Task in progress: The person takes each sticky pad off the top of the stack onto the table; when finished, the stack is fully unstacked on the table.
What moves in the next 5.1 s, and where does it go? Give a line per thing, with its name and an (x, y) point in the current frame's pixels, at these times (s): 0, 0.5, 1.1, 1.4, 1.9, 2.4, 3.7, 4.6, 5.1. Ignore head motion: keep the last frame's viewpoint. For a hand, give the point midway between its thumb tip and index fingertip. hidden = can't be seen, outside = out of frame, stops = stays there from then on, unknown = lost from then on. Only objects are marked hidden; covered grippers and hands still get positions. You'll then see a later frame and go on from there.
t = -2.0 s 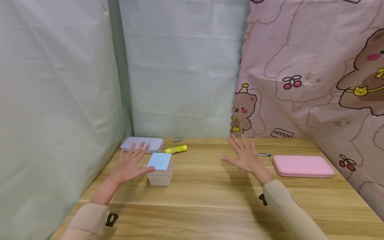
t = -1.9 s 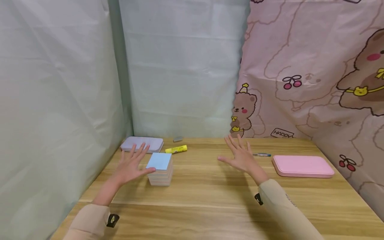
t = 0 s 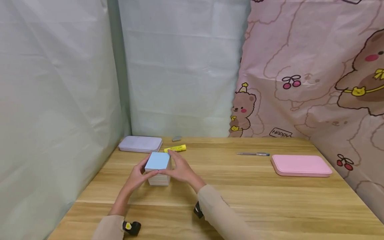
blue sticky pad: (158, 161) (158, 160) (163, 159) (171, 157) (199, 147) (201, 150) (203, 147) stops
right hand: (156, 160) (157, 160) (161, 159) (170, 155) (196, 146) (198, 149) (202, 146) (171, 155) (159, 163)

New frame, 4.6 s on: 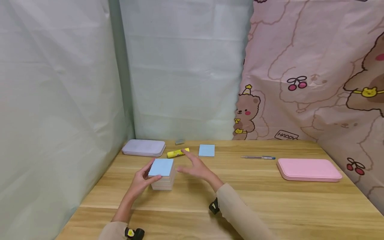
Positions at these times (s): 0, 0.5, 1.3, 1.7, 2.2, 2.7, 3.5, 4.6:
blue sticky pad: (161, 167) (161, 167) (164, 166) (179, 156) (213, 142) (228, 146) (229, 151) (229, 150)
right hand: (173, 159) (162, 167) (163, 165) (178, 154) (212, 140) (225, 144) (227, 148) (194, 154)

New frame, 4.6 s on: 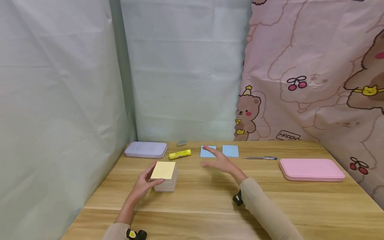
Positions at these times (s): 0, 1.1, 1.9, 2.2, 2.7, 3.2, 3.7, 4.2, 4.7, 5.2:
yellow sticky pad: (163, 170) (161, 170) (168, 168) (177, 163) (189, 166) stops
right hand: (196, 155) (163, 169) (168, 168) (178, 163) (189, 164) (190, 168) (183, 163) (167, 169) (163, 172) (164, 171)

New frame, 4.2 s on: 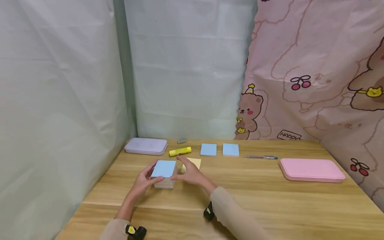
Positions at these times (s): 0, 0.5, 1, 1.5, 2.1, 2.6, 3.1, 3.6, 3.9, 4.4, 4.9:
blue sticky pad: (164, 169) (163, 169) (164, 168) (167, 168) (181, 164) (206, 162) (215, 166) (216, 167) stops
right hand: (167, 167) (163, 169) (164, 168) (167, 167) (180, 163) (204, 160) (214, 164) (215, 167) (215, 167) (205, 162) (177, 166)

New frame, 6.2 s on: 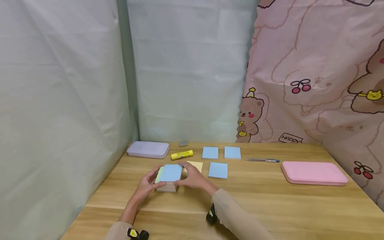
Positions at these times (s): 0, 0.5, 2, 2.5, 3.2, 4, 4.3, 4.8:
blue sticky pad: (171, 173) (191, 167) (243, 171) stops
green sticky pad: (159, 175) (159, 175) (159, 175) (159, 175) (159, 175) (159, 175) (159, 175) (167, 175)
right hand: (169, 172) (189, 167) (241, 171) (241, 172) (218, 163) (173, 171) (166, 176) (165, 176)

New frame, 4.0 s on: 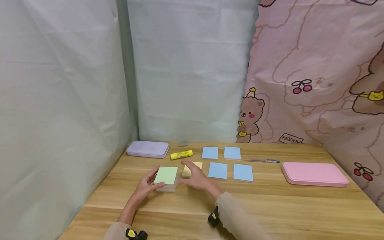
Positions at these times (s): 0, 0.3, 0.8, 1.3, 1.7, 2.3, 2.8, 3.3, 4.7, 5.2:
green sticky pad: (166, 175) (166, 175) (166, 176) (171, 174) (186, 171) (238, 163) (262, 168) (264, 174) stops
right hand: (172, 171) (165, 176) (165, 176) (170, 173) (184, 169) (236, 162) (259, 167) (262, 169) (180, 173) (163, 177)

